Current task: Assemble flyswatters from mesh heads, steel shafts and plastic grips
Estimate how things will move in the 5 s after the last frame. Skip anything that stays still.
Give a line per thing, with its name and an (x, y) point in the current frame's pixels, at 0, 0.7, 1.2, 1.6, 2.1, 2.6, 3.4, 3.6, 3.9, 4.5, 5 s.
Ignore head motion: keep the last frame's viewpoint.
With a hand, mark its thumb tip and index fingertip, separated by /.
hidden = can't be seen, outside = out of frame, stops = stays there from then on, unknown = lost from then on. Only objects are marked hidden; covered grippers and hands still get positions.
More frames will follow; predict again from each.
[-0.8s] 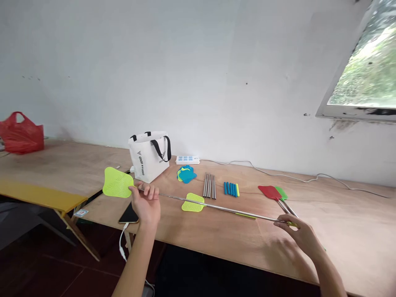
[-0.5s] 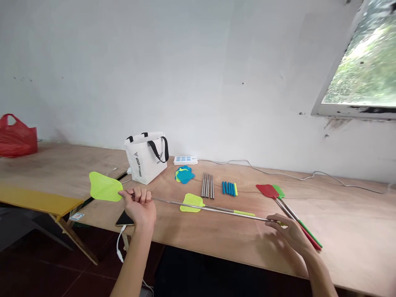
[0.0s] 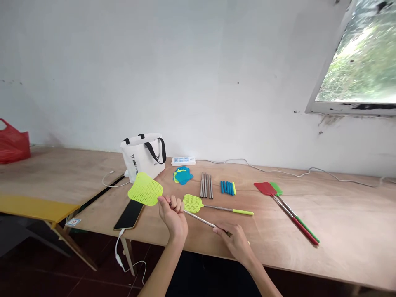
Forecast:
lime green telescopic flyswatter: (189, 214) (197, 222) (204, 209) (195, 205) (201, 211) (196, 212) (193, 214) (192, 214) (196, 213) (211, 213) (210, 210)
left hand: (161, 193)/(170, 205) (166, 197)/(175, 208) (189, 196)/(197, 202) (175, 189)/(180, 194) (190, 200)/(199, 209) (181, 197)/(187, 209) (175, 196)/(182, 210) (181, 200)/(188, 215) (190, 202)/(197, 215) (204, 206)/(216, 212) (207, 202)/(216, 202)
right hand: (216, 225)/(217, 238) (213, 232)/(216, 246) (224, 222)/(228, 236) (227, 223)/(231, 235) (225, 222)/(228, 235) (220, 227)/(220, 240) (217, 231)/(215, 239) (213, 231)/(211, 241) (214, 228)/(215, 239) (231, 221)/(233, 230) (223, 217)/(219, 221)

